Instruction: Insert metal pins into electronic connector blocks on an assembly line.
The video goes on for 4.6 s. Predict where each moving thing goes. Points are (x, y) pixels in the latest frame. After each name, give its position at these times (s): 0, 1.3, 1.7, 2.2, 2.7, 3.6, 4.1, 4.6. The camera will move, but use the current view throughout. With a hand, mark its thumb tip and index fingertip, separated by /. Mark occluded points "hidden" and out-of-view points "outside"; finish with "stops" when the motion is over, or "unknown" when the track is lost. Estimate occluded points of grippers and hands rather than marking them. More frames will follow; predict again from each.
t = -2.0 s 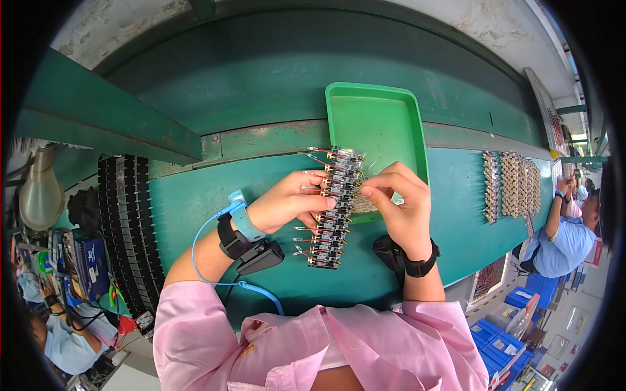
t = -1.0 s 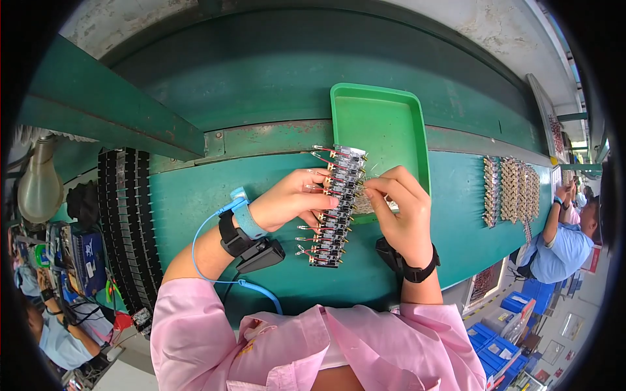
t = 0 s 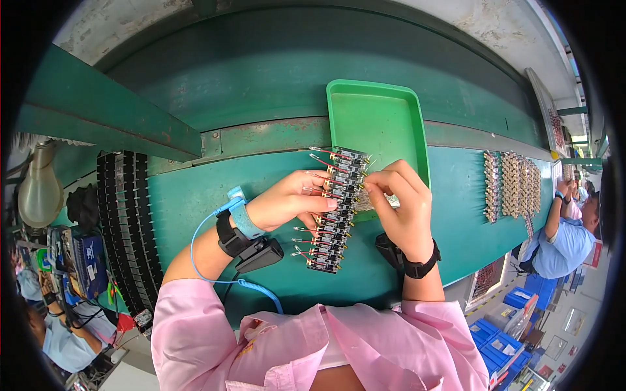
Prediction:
right hand: (374, 185)/(374, 180) (369, 192)/(369, 188) (371, 195)/(371, 191) (370, 197)/(370, 196) (372, 198)/(371, 196) (370, 191)/(371, 189) (374, 185)/(377, 181) (365, 195)/(367, 190)

